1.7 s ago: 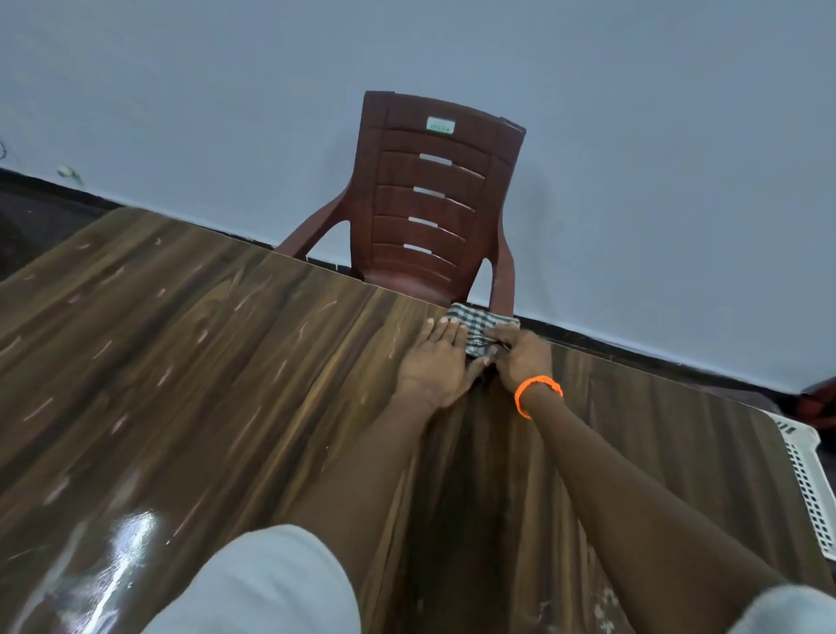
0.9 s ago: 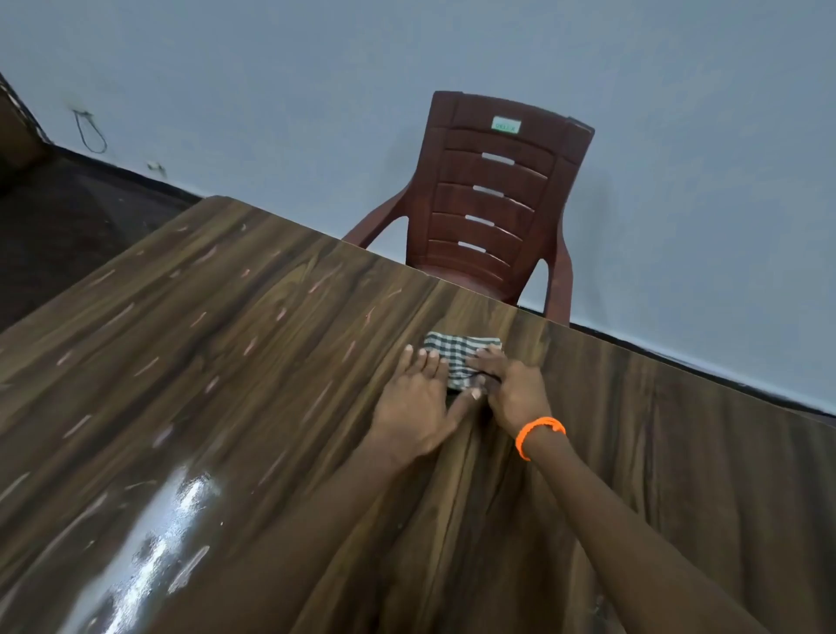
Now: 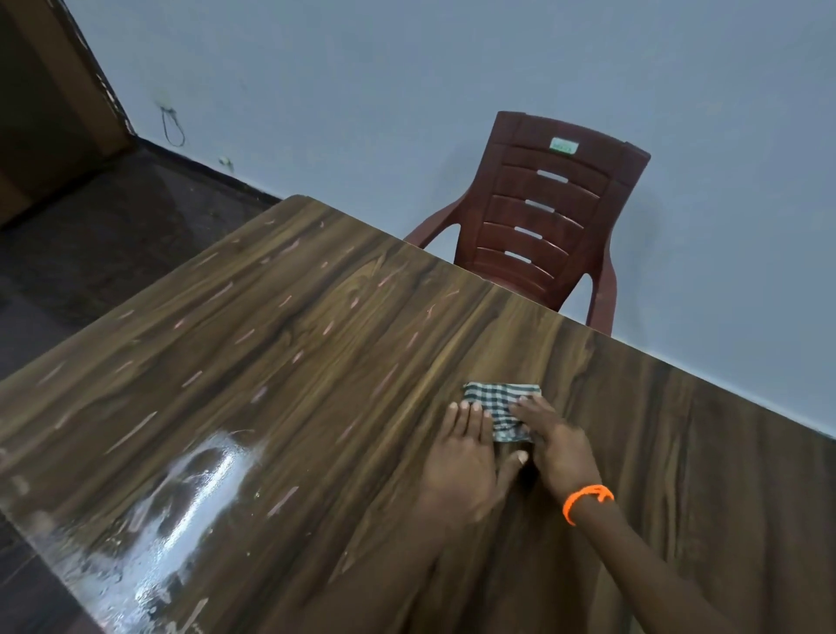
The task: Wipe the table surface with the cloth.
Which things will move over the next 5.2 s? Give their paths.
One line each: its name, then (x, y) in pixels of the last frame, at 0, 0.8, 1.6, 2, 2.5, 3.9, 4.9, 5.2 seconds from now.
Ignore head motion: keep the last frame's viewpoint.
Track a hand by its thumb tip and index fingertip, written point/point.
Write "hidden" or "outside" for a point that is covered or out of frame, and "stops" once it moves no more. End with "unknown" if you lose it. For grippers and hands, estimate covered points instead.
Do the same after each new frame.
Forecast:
green and white checkered cloth: (502, 410) (486, 456) (449, 509) (405, 470) (418, 544) outside outside outside
left hand: (519, 453)/(478, 414) (503, 501)/(461, 458) (469, 569)/(423, 509) (410, 523)/(376, 490) (435, 621)/(393, 564) outside outside outside/(207, 608)
right hand: (534, 437)/(509, 411) (524, 490)/(497, 455) (494, 543)/(464, 504) (429, 499)/(413, 468) (472, 563)/(436, 535) outside outside outside

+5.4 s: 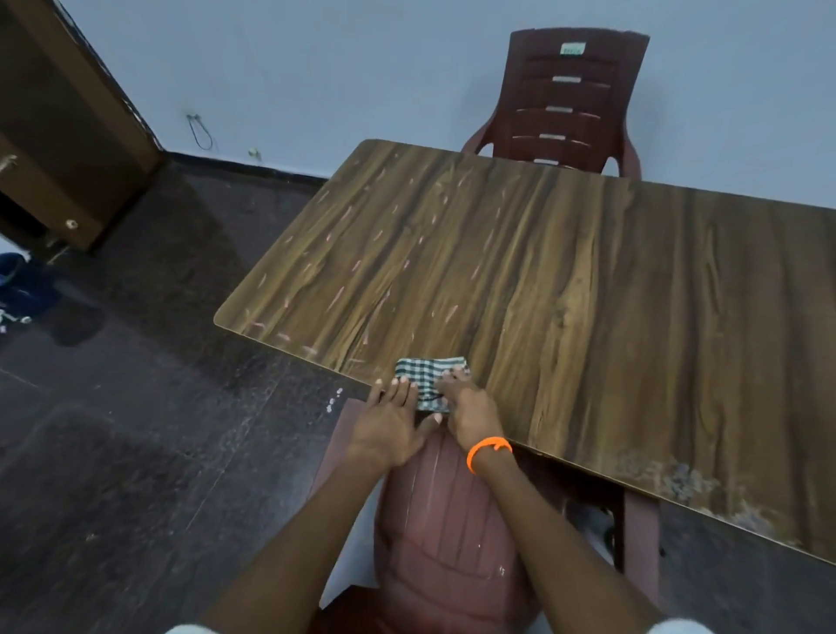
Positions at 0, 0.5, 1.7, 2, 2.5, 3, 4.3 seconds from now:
green and white checkered cloth: (430, 383) (423, 347) (446, 351) (454, 304) (461, 322) (440, 296) (484, 247)
left hand: (439, 414)/(410, 380) (417, 371)/(406, 349) (409, 373)/(434, 345) (426, 329)/(436, 314) (429, 349)/(447, 322) (416, 326)/(422, 306) (461, 267)/(470, 245)
right hand: (447, 405)/(432, 388) (439, 369)/(434, 349) (467, 385)/(461, 361) (472, 328)/(468, 309) (480, 354)/(478, 322) (446, 318)/(450, 295) (495, 271)/(494, 250)

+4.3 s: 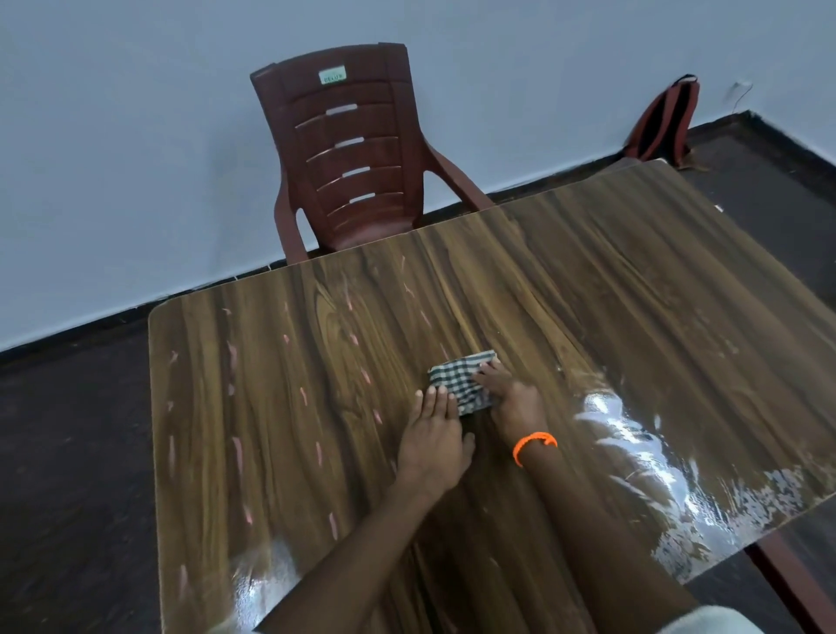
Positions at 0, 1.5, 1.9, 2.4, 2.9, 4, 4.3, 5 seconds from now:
green and white checkered cloth: (464, 382) (455, 328) (438, 353) (425, 307) (441, 321) (396, 270) (424, 273) (365, 260)
left hand: (471, 430)/(445, 388) (458, 359)/(432, 330) (454, 395)/(418, 370) (427, 338)/(404, 314) (447, 354)/(425, 329) (411, 303)/(389, 278) (432, 307)/(413, 278) (377, 290)/(358, 271)
right hand: (495, 401)/(474, 376) (481, 347)/(465, 328) (469, 368)/(451, 348) (450, 319)/(434, 305) (473, 337)/(453, 317) (423, 271)/(412, 262) (454, 285)/(439, 270) (396, 271)/(377, 261)

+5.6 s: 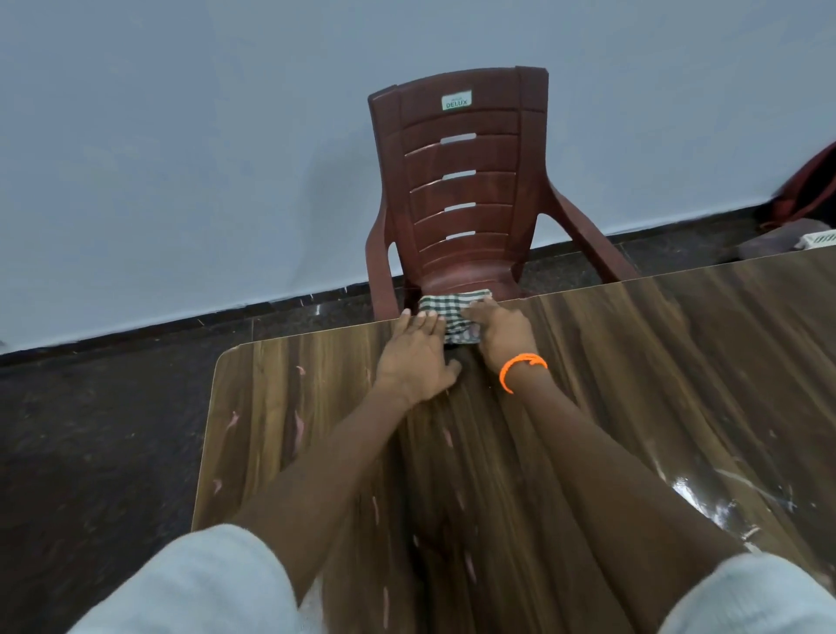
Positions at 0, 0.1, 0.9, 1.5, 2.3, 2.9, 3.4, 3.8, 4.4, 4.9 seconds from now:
green and white checkered cloth: (455, 316) (439, 327) (434, 368) (456, 385) (466, 434) (499, 497) (465, 599) (490, 564) outside outside
left hand: (456, 359)/(437, 314) (443, 368)/(420, 327) (449, 407)/(416, 367) (473, 426)/(434, 389) (474, 485)/(441, 442) (504, 569)/(474, 512) outside/(442, 626) outside/(460, 572) outside outside
right hand: (483, 334)/(462, 319) (468, 347)/(446, 332) (471, 391)/(443, 366) (492, 407)/(467, 381) (501, 460)/(480, 434) (545, 525)/(517, 491) outside/(486, 600) (532, 594)/(507, 559) outside outside

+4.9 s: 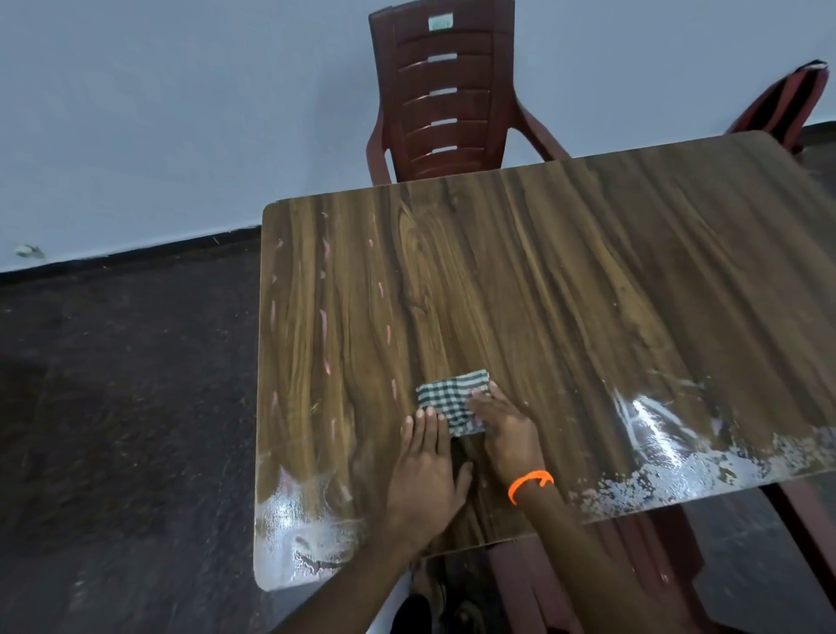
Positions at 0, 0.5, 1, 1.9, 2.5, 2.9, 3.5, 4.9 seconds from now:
green and white checkered cloth: (453, 404) (455, 392) (504, 464) (490, 469) (476, 509) (405, 511) (406, 444) (424, 369)
left hand: (469, 463)/(437, 419) (461, 435)/(437, 398) (519, 526)/(486, 468) (508, 531)/(470, 479) (485, 592)/(451, 525) (417, 594)/(384, 532) (414, 514)/(387, 459) (433, 405)/(408, 366)
right hand: (489, 426)/(468, 403) (487, 413)/(467, 392) (546, 481)/(521, 457) (530, 483)/(504, 462) (528, 535)/(494, 504) (450, 532)/(419, 506) (440, 464)/(420, 439) (454, 399)/(439, 363)

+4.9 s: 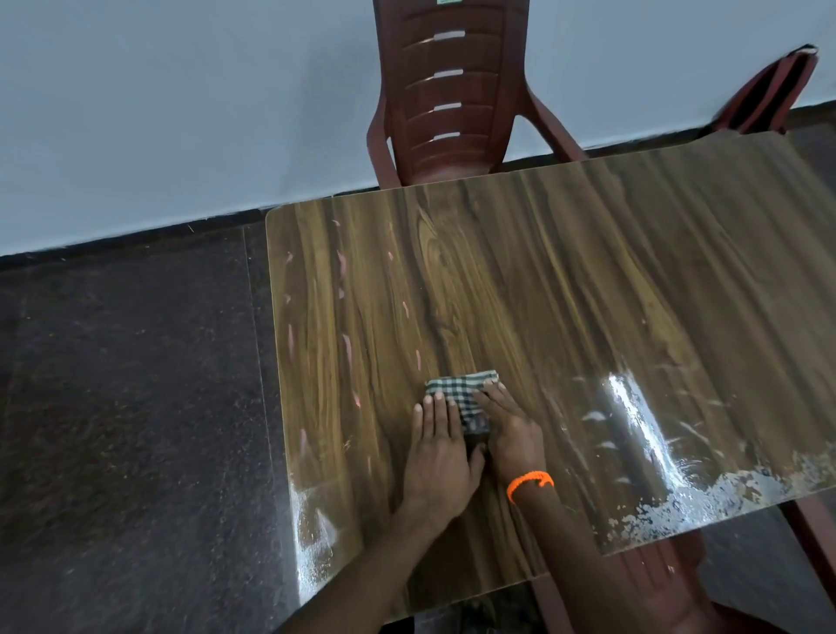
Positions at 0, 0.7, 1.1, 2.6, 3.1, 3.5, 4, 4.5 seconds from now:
green and white checkered cloth: (462, 401) (465, 379) (417, 363) (406, 287) (429, 248) (409, 264) (400, 215) (428, 203)
left hand: (478, 443)/(446, 399) (470, 421)/(447, 381) (425, 406)/(401, 369) (417, 323)/(386, 293) (435, 280)/(411, 247) (423, 298)/(393, 272) (410, 253)/(387, 220) (438, 223)/(415, 203)
right hand: (493, 430)/(477, 393) (493, 399)/(476, 375) (451, 384)/(429, 361) (437, 305)/(415, 285) (456, 266)/(443, 248) (441, 280)/(423, 262) (421, 223)/(413, 214) (449, 215)/(437, 203)

